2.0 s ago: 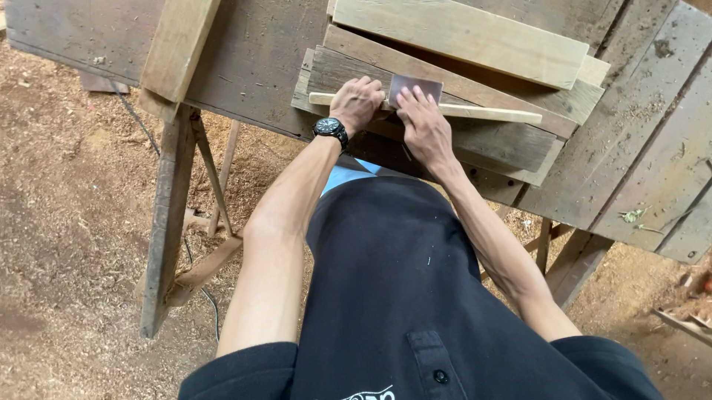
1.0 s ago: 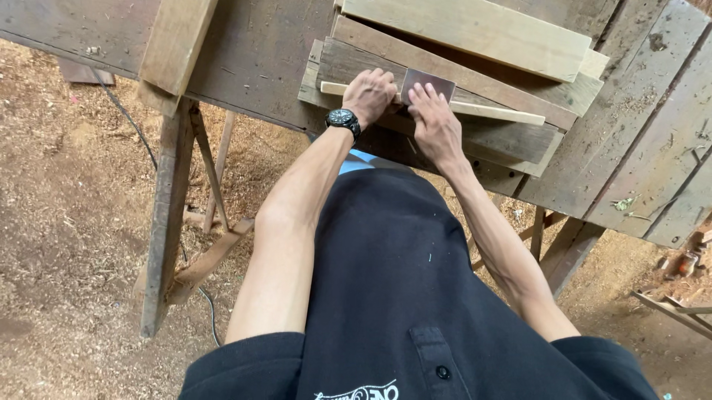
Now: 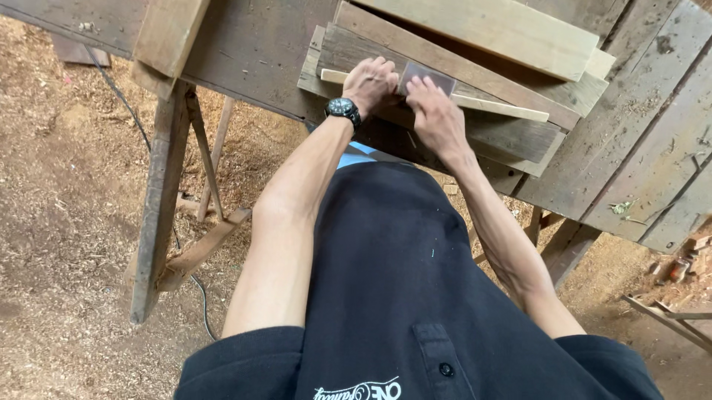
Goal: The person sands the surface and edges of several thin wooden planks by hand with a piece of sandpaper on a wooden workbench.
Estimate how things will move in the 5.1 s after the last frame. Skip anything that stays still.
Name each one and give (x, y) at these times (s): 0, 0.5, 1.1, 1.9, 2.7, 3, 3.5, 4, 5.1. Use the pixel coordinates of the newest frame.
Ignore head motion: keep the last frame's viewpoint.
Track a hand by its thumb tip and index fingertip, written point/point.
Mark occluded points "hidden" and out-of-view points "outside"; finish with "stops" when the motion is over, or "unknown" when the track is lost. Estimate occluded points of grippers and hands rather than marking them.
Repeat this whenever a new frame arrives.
thin pale wooden plank: (435, 97) (432, 102) (432, 94) (418, 93) (420, 103) (426, 97) (430, 88) (433, 69) (452, 13)
piece of sandpaper: (426, 81) (423, 88) (417, 74) (454, 122) (440, 52) (452, 53) (536, 76) (530, 115) (504, 133)
left hand: (393, 87)/(387, 86) (387, 83)/(383, 90) (382, 81)/(377, 88) (368, 75)/(370, 84) (355, 80)/(366, 70) (356, 86)/(368, 76) (365, 73)/(363, 66) (366, 29)/outside (449, 12)/outside
right hand: (413, 101)/(406, 93) (407, 110)/(407, 92) (400, 101)/(400, 80) (477, 107)/(461, 115) (463, 34)/(453, 45) (472, 31)/(464, 44) (560, 67)/(545, 67) (556, 115)/(564, 112) (522, 136)/(515, 126)

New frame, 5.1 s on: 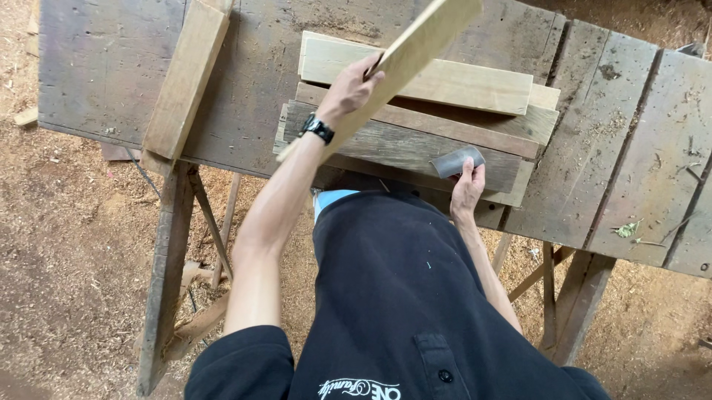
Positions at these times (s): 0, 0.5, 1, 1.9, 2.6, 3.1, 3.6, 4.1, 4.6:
thin pale wooden plank: (384, 76) (352, 145) (342, 145) (341, 148) (344, 147) (346, 149) (348, 148) (353, 148) (372, 124)
piece of sandpaper: (457, 161) (448, 135) (441, 114) (416, 125) (387, 113) (387, 112) (394, 118) (414, 128) (431, 116)
left hand: (380, 75)/(388, 55) (363, 138)/(369, 129) (354, 141)/(369, 129) (366, 152)/(354, 129) (370, 157)/(355, 123) (366, 161)/(357, 126) (368, 164)/(363, 129) (368, 141)/(370, 139) (373, 129)/(372, 112)
right hand: (472, 161)/(467, 155) (441, 157)/(440, 142) (432, 139)/(430, 124) (409, 145)/(398, 129) (390, 132)/(373, 122) (386, 132)/(373, 123) (394, 139)/(381, 127) (414, 152)/(394, 132) (427, 130)/(428, 119)

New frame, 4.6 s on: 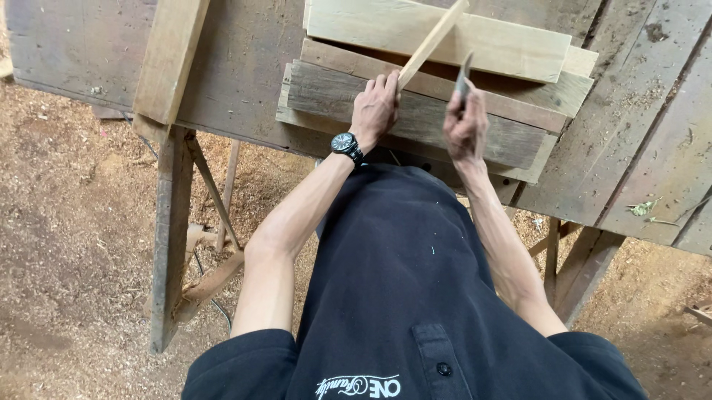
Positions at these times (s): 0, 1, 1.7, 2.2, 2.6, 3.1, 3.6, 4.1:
thin pale wooden plank: (395, 87) (387, 100) (387, 102) (390, 100) (388, 103) (386, 106) stops
piece of sandpaper: (464, 78) (418, 76) (413, 84) (440, 54) (446, 51) (425, 72) (452, 53) (415, 81)
left hand: (396, 92)/(395, 72) (393, 100)/(399, 73) (390, 104)/(394, 86) stops
right hand: (458, 94)/(460, 82) (412, 92)/(399, 73) (405, 106)/(394, 85) (429, 67)/(427, 47) (434, 60)/(428, 53) (419, 89)/(408, 84) (439, 63)/(433, 57) (411, 98)/(401, 82)

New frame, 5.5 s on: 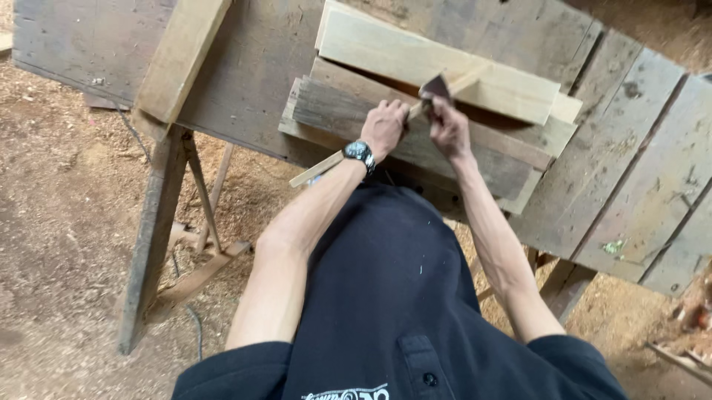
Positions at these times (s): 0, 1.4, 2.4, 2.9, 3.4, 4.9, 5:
thin pale wooden plank: (390, 124) (374, 125) (366, 128) (360, 131) stops
piece of sandpaper: (436, 90) (441, 112) (455, 71) (429, 118) (425, 121) (423, 124) (422, 127)
left hand: (402, 119)/(403, 114) (394, 135)/(387, 116) (390, 141)/(385, 117) (384, 142)/(382, 113) (389, 111)/(383, 115) (388, 109)/(382, 121) (387, 109)/(382, 121)
right hand: (433, 110)/(429, 100) (450, 115)/(457, 110) (467, 79)/(457, 71) (437, 134)/(417, 125) (421, 144)/(410, 113) (415, 143)/(409, 117) (415, 142)/(409, 118)

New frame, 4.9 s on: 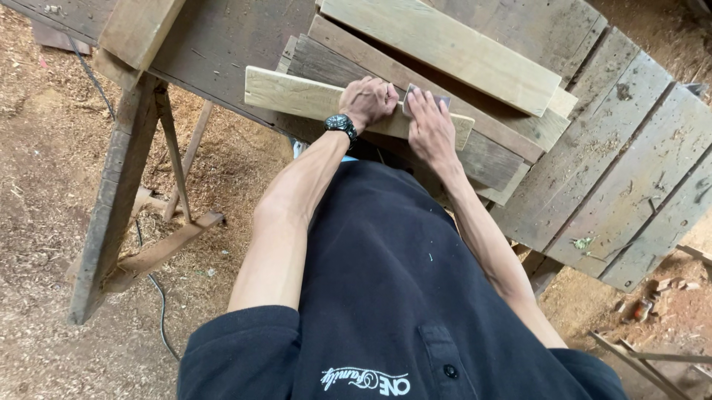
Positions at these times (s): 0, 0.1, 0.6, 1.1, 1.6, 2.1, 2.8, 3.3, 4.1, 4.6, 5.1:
thin pale wooden plank: (358, 109) (357, 108) (355, 107) (350, 133) (359, 123) (354, 109) (358, 102) (355, 107) (358, 108) (357, 104) (354, 113)
piece of sandpaper: (425, 103) (423, 106) (427, 111) (424, 130) (435, 114) (435, 109) (432, 108) (431, 100) (427, 102) (426, 103) (434, 85)
left hand: (390, 83)/(382, 97) (389, 84)/(382, 96) (389, 90)/(379, 105) (393, 97)/(374, 121) (395, 85)/(381, 116) (395, 74)/(378, 107) (397, 72)/(384, 100) (396, 68)/(382, 100) (393, 66)/(380, 95) (387, 63)/(379, 93) (383, 73)/(370, 106)
right hand: (414, 122)/(411, 95) (415, 121)/(411, 95) (419, 131)/(414, 104) (426, 148)/(410, 124) (427, 134)/(420, 102) (432, 134)/(422, 99) (425, 127)/(420, 95) (422, 124)/(416, 92) (418, 125)/(411, 95) (417, 125)/(411, 93) (439, 96)/(432, 83)

